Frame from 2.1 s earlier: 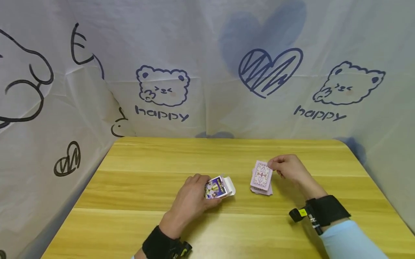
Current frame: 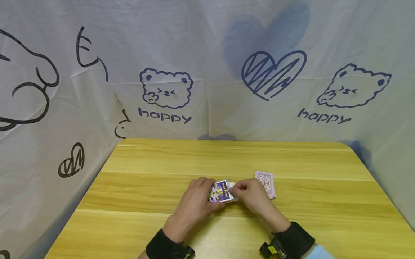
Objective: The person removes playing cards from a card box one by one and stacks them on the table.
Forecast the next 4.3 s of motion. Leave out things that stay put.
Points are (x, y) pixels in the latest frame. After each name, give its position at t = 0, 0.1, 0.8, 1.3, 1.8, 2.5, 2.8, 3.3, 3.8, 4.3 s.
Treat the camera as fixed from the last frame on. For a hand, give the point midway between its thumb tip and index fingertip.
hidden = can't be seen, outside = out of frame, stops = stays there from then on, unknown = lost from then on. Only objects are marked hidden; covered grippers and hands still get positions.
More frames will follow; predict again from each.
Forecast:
pink-backed playing card: hidden hidden (230, 187) (227, 182) (236, 176) (267, 182) stops
right hand: (229, 189) (229, 190) (233, 185) (234, 183) (246, 172) (266, 170) (264, 171) (264, 172) (255, 169) (230, 188)

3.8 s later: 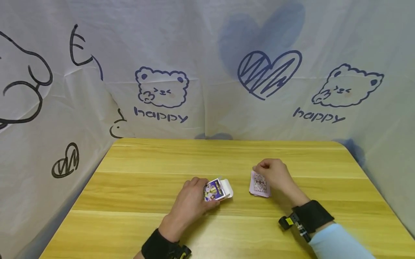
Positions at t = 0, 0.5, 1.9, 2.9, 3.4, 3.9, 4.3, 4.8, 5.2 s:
pink-backed playing card: hidden hidden (224, 183) (259, 179) (265, 181) (261, 180) stops
right hand: (252, 168) (226, 187) (232, 180) (260, 167) (261, 169) (260, 170) (260, 170) (261, 167) (247, 170)

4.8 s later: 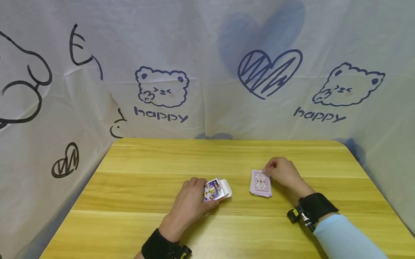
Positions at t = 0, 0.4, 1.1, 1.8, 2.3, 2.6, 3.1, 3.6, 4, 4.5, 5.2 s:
pink-backed playing card: hidden hidden hidden (227, 186) (225, 181) (226, 181) (227, 178) (247, 167) (263, 174) (265, 180) (264, 179)
right hand: (261, 167) (247, 170) (226, 190) (229, 187) (229, 183) (230, 182) (233, 178) (255, 165) (266, 164) (262, 167) (261, 169)

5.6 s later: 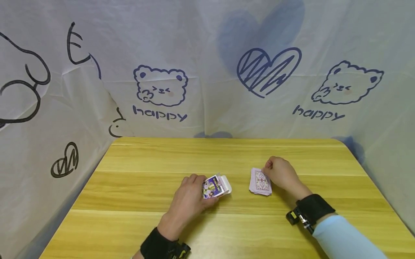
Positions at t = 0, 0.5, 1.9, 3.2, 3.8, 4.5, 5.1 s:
pink-backed playing card: hidden hidden (225, 184) (260, 176) (259, 180) stops
right hand: (261, 167) (234, 176) (229, 188) (264, 162) (261, 169) (246, 171) (229, 193)

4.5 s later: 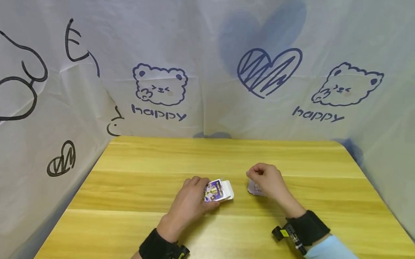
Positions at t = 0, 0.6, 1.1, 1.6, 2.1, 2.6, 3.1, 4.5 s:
pink-backed playing card: hidden hidden (226, 185) (225, 183) (227, 183) (245, 173) (265, 183) (260, 183)
right hand: (245, 172) (228, 193) (230, 184) (230, 180) (234, 176) (253, 162) (262, 169) (260, 169)

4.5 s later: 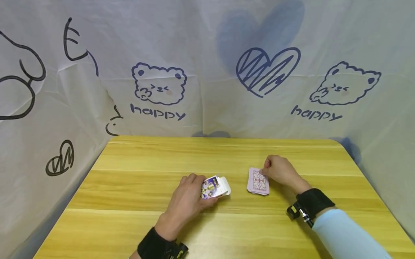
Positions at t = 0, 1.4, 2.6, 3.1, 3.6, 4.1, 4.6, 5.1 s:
pink-backed playing card: hidden (228, 185) (228, 181) (232, 177) (259, 175) (263, 182) (259, 182) (259, 182)
right hand: (259, 168) (226, 191) (230, 181) (240, 170) (261, 164) (258, 168) (257, 168) (241, 172)

